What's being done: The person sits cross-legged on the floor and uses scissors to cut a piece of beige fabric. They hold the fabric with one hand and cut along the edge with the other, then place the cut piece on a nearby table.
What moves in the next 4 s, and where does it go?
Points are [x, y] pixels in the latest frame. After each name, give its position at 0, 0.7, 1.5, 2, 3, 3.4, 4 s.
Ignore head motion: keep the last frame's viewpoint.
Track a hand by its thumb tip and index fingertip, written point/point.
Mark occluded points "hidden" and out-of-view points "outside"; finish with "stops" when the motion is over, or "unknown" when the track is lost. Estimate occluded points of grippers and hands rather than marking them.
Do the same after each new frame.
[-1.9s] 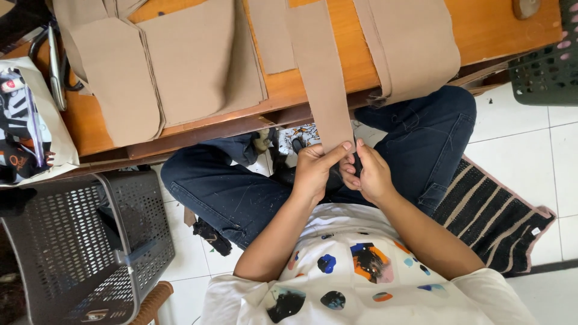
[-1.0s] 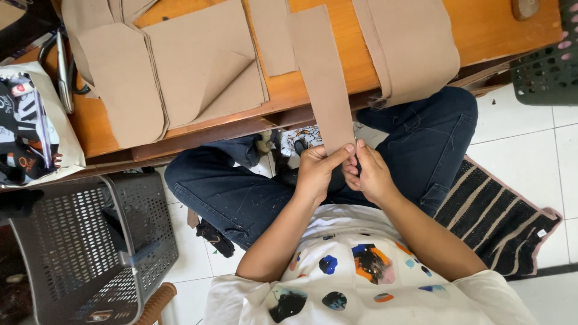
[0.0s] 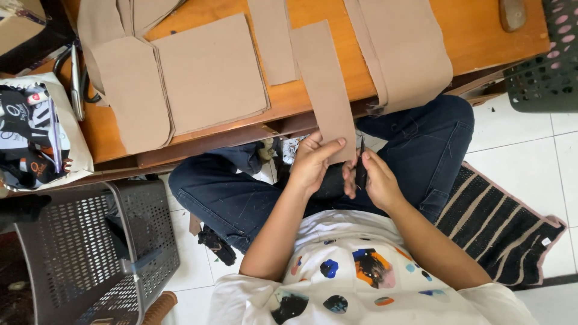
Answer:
left hand: [344, 141]/[340, 128] [353, 144]/[343, 134] [354, 144]/[344, 136] stops
right hand: [364, 153]/[352, 163] [369, 153]/[353, 169] [366, 153]/[357, 174] [367, 150]/[357, 174] [367, 151]/[357, 174] [366, 151]/[357, 174] [366, 148]/[358, 182]

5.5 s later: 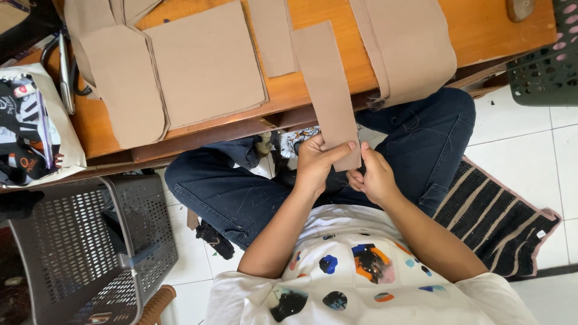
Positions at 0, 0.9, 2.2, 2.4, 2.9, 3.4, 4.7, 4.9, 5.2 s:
right hand: [367, 140]/[359, 176] [366, 139]/[359, 177] [368, 141]/[360, 177] [368, 141]/[355, 173] [367, 141]/[350, 169] stops

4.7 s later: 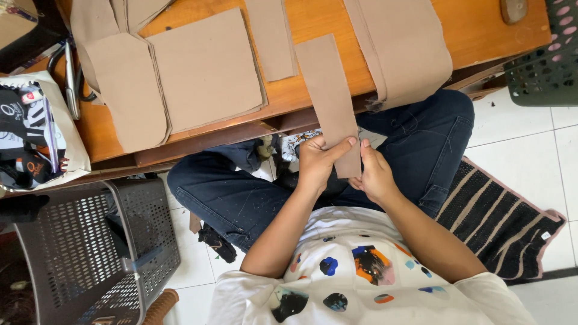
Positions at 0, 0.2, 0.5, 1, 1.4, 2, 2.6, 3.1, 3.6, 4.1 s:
small black thread snips: [362, 162] [362, 163] [363, 161] [362, 160] [363, 158] [361, 150] [362, 155] stops
left hand: [355, 139]/[349, 136] [356, 139]/[349, 136] [356, 139]/[349, 138] [356, 140]/[348, 139] [356, 140]/[348, 139] [355, 142]/[348, 141] [354, 124]/[349, 128] [350, 131]/[347, 138] stops

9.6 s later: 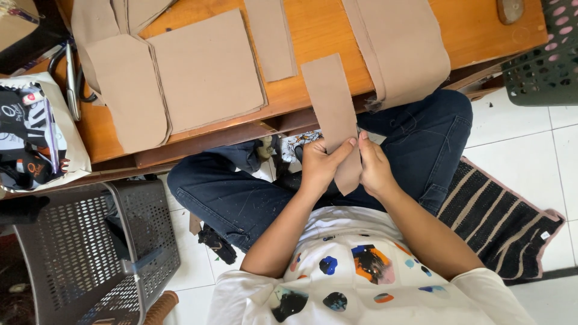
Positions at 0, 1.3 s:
right hand: [365, 135]/[344, 154] [365, 133]/[347, 141]

